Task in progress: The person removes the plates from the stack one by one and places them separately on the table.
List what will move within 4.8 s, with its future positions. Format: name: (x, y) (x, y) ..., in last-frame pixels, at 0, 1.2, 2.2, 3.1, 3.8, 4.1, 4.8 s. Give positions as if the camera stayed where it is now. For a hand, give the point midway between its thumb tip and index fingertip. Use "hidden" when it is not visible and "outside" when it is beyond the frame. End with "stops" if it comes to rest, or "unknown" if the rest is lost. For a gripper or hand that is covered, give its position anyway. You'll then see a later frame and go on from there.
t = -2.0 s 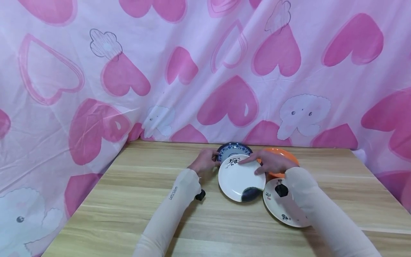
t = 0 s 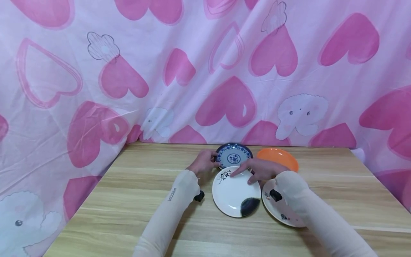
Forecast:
right hand: (240, 182) (240, 190) (240, 190) (242, 192) (244, 170) (251, 158) (249, 160)

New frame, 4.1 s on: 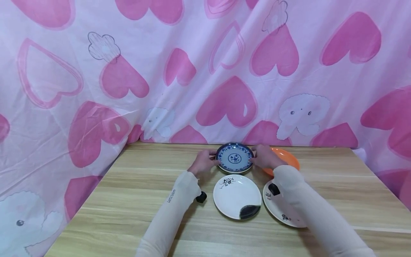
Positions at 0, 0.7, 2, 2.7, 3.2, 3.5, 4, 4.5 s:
blue patterned plate: (234, 158) (232, 158) (224, 157) (223, 154) (222, 152) (220, 150) (218, 150) (214, 151)
left hand: (221, 158) (218, 156) (215, 155) (212, 154) (211, 151) (209, 150) (207, 150) (203, 150)

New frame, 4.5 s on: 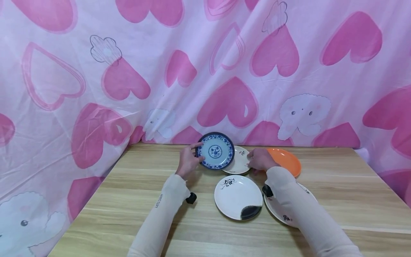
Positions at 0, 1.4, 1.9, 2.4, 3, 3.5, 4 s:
blue patterned plate: (215, 151) (206, 153) (203, 156) (199, 159) (196, 164) stops
left hand: (204, 151) (194, 153) (192, 154) (187, 157) (185, 161) stops

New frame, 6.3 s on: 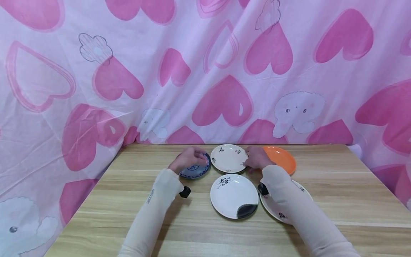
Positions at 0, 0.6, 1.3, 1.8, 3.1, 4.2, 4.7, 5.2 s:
cream plate with small flower sprigs: (229, 158) (229, 158) (229, 159) (227, 162) (224, 162) (218, 164) (213, 167) (208, 169)
left hand: (208, 159) (211, 158) (214, 160) (214, 163) (211, 163) (203, 166) (199, 168) (193, 170)

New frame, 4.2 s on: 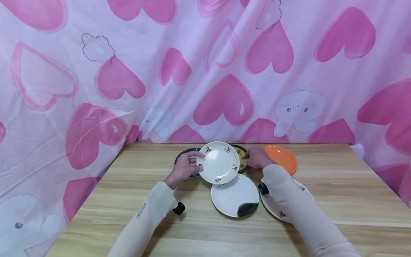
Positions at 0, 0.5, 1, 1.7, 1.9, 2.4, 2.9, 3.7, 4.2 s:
cream plate with small flower sprigs: (218, 163) (214, 166) (209, 168) (200, 175) (198, 177) (193, 186) (190, 194) (184, 201) (184, 200)
left hand: (204, 165) (199, 167) (194, 169) (186, 173) (184, 175) (179, 182) (177, 187) (173, 192) (174, 191)

